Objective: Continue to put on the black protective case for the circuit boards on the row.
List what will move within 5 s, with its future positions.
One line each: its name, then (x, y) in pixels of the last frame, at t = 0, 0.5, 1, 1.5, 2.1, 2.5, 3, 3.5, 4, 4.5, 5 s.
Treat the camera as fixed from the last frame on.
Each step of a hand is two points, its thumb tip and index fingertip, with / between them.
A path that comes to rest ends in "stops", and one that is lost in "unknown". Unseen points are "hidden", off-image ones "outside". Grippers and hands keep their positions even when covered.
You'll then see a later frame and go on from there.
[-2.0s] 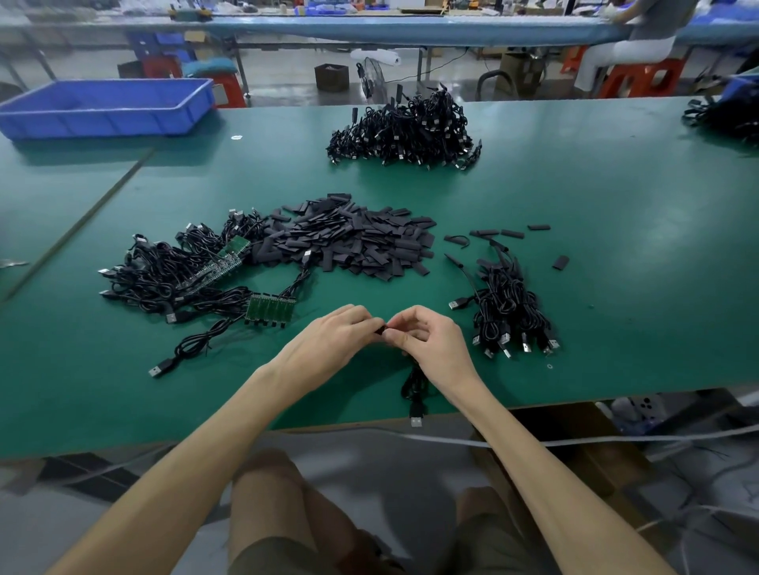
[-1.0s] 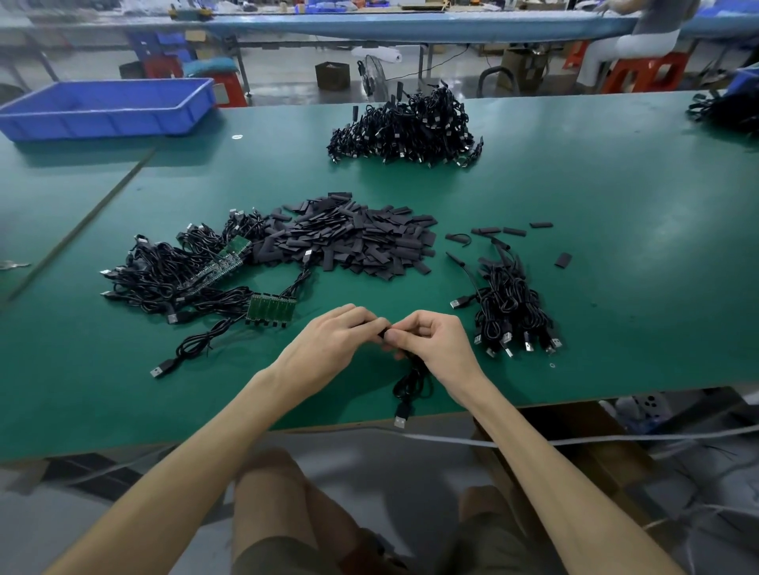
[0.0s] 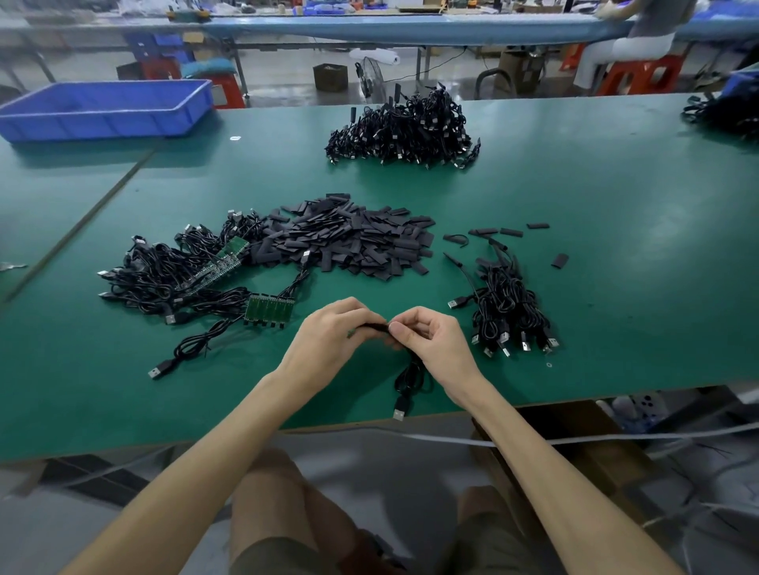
black USB cable with small circuit board: (410, 376) (415, 376) (413, 378) (412, 378) (412, 379) (412, 378) (415, 376) (417, 352) (469, 272) (503, 303) hidden
black protective sleeve: (377, 327) (375, 334) (373, 337) (372, 338) (374, 337) (374, 334) (371, 331) (413, 289) (446, 212) (487, 255) hidden
left hand: (375, 330)/(381, 321) (369, 336)/(379, 334) (372, 336)/(380, 331) (368, 337)/(374, 335) (370, 339)/(375, 334) (368, 333)/(378, 327) (359, 329)/(375, 322) (410, 336)/(407, 342) (475, 273)/(469, 279) (512, 287)/(494, 295) (316, 294)/(297, 285)
right hand: (389, 328)/(389, 328) (386, 333)/(385, 334) (381, 336)/(382, 339) (380, 337)/(381, 341) (379, 337)/(382, 338) (381, 332)/(388, 334) (387, 328)/(391, 330) (426, 306)/(425, 304) (434, 298)/(417, 308) (424, 317)/(412, 313) (415, 305)/(402, 318)

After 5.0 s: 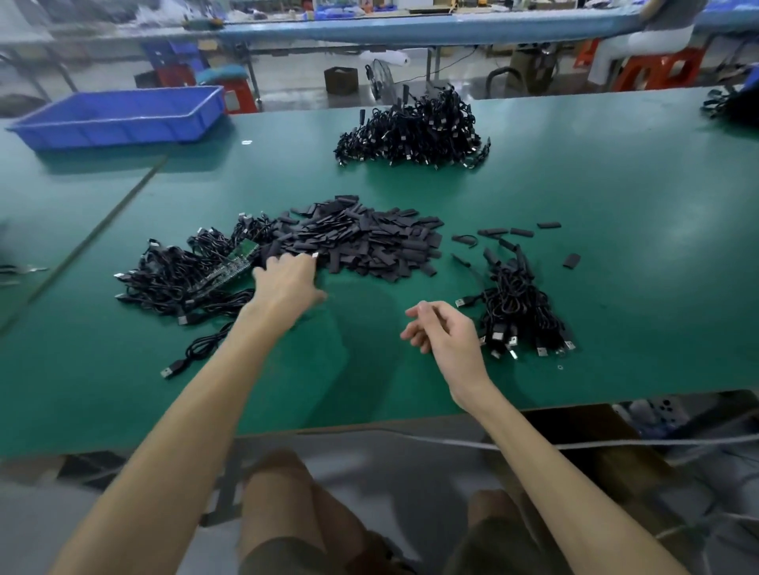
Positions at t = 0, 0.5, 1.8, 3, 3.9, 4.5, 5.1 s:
green circuit board row with cables: (275, 312) (334, 326) (372, 333) (265, 326) (272, 317) stops
black USB cable with small circuit board: hidden hidden (380, 321) (380, 318) (432, 390) stops
black protective sleeve: hidden hidden hidden hidden hidden (389, 266) (383, 301)
left hand: (323, 295)/(305, 287) (363, 324)/(352, 312) (390, 321)/(384, 319) (266, 334)/(276, 316) (373, 268)/(382, 258) (390, 265)/(390, 258) (376, 307)/(383, 299)
right hand: (422, 306)/(409, 319) (391, 327)/(393, 321) (392, 334)/(399, 336) (456, 302)/(445, 303) (425, 309)/(410, 307) (420, 309)/(422, 306) (411, 317)/(413, 318)

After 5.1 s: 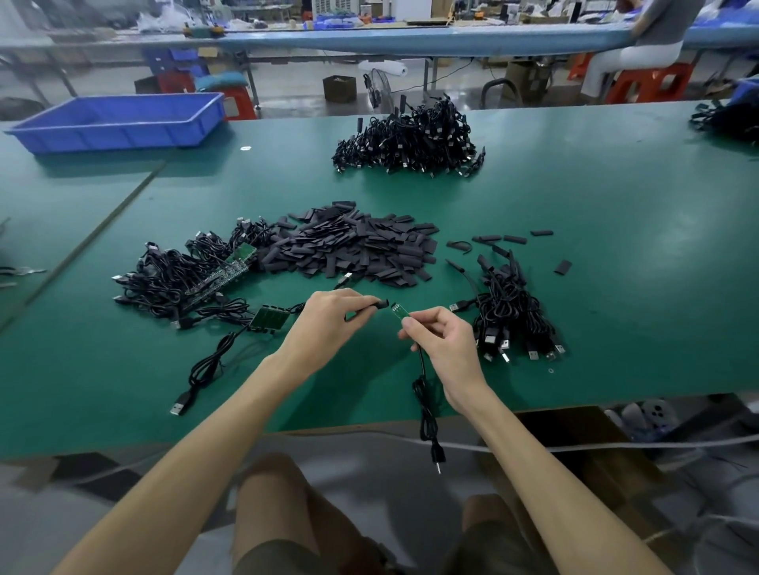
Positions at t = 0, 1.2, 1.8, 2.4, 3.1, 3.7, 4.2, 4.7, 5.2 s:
black USB cable with small circuit board: (425, 397) (429, 403) (439, 403) (439, 401) (443, 401) (437, 396) stops
black protective sleeve: (378, 305) (378, 328) (381, 338) (381, 341) (384, 339) (379, 338) stops
left hand: (371, 310)/(379, 302) (373, 332)/(379, 322) (379, 343)/(386, 345) (376, 346)/(385, 348) (385, 350)/(391, 350) (375, 341)/(380, 342) (368, 345)/(373, 349) (366, 345)/(373, 345) (367, 347)/(377, 344)
right hand: (406, 321)/(408, 321) (393, 331)/(398, 330) (389, 333)/(397, 339) (390, 332)/(397, 337) (391, 334)/(399, 337) (391, 332)/(392, 334) (384, 346)/(388, 341) stops

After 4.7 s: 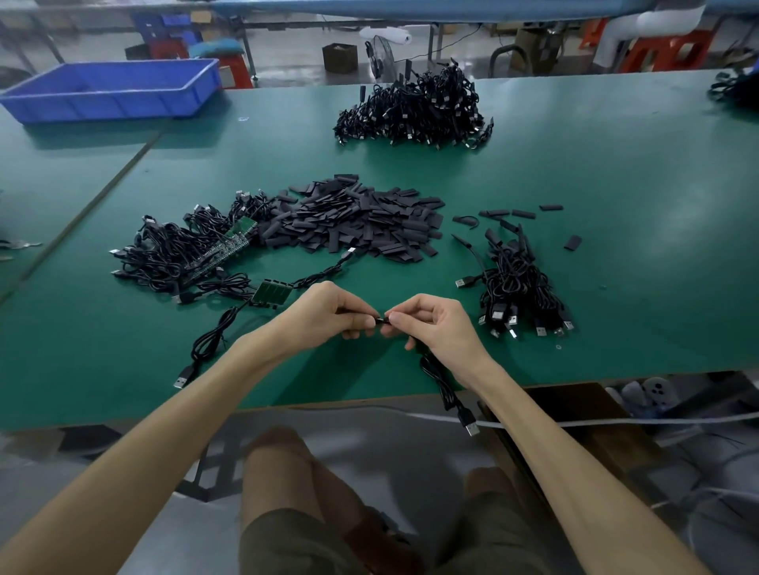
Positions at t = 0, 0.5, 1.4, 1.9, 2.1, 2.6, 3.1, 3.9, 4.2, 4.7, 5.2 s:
black USB cable with small circuit board: (438, 372) (438, 374) (441, 374) (442, 376) (441, 377) (440, 373) (442, 370) (443, 347) (450, 285) (504, 284) hidden
black protective sleeve: (378, 319) (380, 320) (380, 323) (380, 325) (381, 326) (375, 322) (381, 318) (426, 268) (438, 233) hidden hidden
left hand: (370, 321)/(378, 322) (371, 323)/(381, 320) (376, 327)/(387, 323) (376, 328)/(385, 326) (377, 329)/(384, 326) (360, 328)/(379, 317) (369, 319)/(384, 313) (452, 338)/(448, 335) (446, 252)/(448, 259) (511, 254)/(505, 257) (308, 288)/(286, 281)
right hand: (390, 318)/(389, 316) (391, 320)/(390, 317) (389, 322)/(390, 319) (385, 326)/(390, 324) (385, 327)/(390, 325) (390, 319)/(393, 316) (398, 315)/(397, 314) (443, 285)/(438, 271) (442, 279)/(425, 280) (428, 295)/(419, 312) (421, 292)/(408, 299)

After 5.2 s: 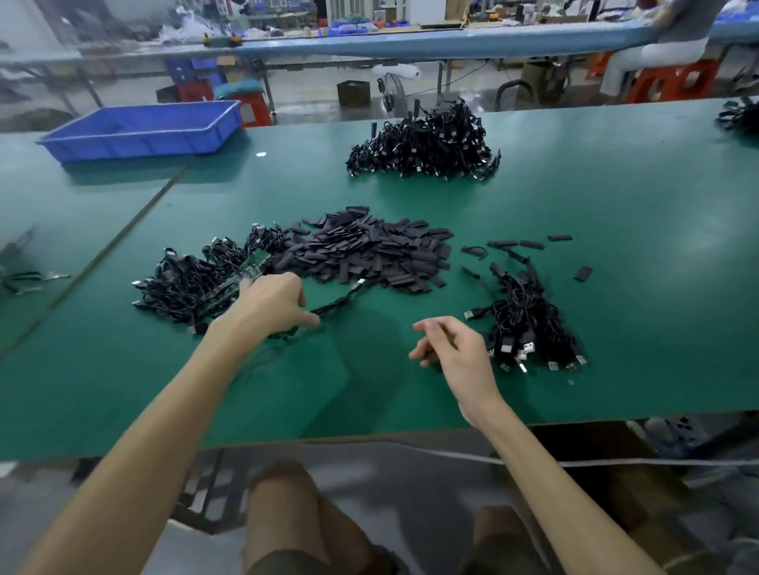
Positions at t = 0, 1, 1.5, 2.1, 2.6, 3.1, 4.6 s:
green circuit board row with cables: (275, 322) (379, 347) (383, 353) (297, 342) (262, 342) (270, 337) (270, 337)
black USB cable with small circuit board: hidden (377, 330) (381, 336) (371, 323) (404, 340) (443, 390) (442, 395)
left hand: (319, 319)/(297, 312) (395, 340)/(391, 342) (396, 344)/(390, 346) (319, 331)/(312, 333) (266, 327)/(269, 327) (386, 286)/(390, 279) (416, 338)/(410, 324)
right hand: (429, 324)/(416, 331) (398, 348)/(405, 345) (399, 352)/(412, 352) (431, 324)/(433, 328) (468, 317)/(461, 315) (442, 313)/(432, 322) (422, 325)/(427, 320)

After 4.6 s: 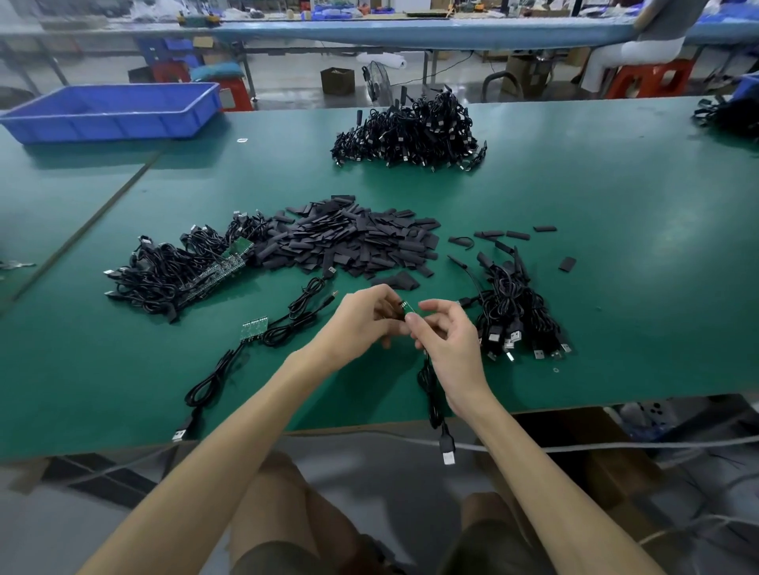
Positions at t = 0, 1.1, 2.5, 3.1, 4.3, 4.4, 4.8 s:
black protective sleeve: (393, 311) (381, 313) (378, 321) (375, 327) stops
left hand: (404, 329)/(398, 314) (376, 319)/(373, 312) (371, 326)/(365, 323) (358, 327)/(371, 319) (363, 334)/(366, 325) (360, 334)/(366, 325) (369, 335)/(370, 324)
right hand: (411, 315)/(416, 310) (412, 314)/(409, 324) (400, 324)/(400, 336) (393, 329)/(394, 339) stops

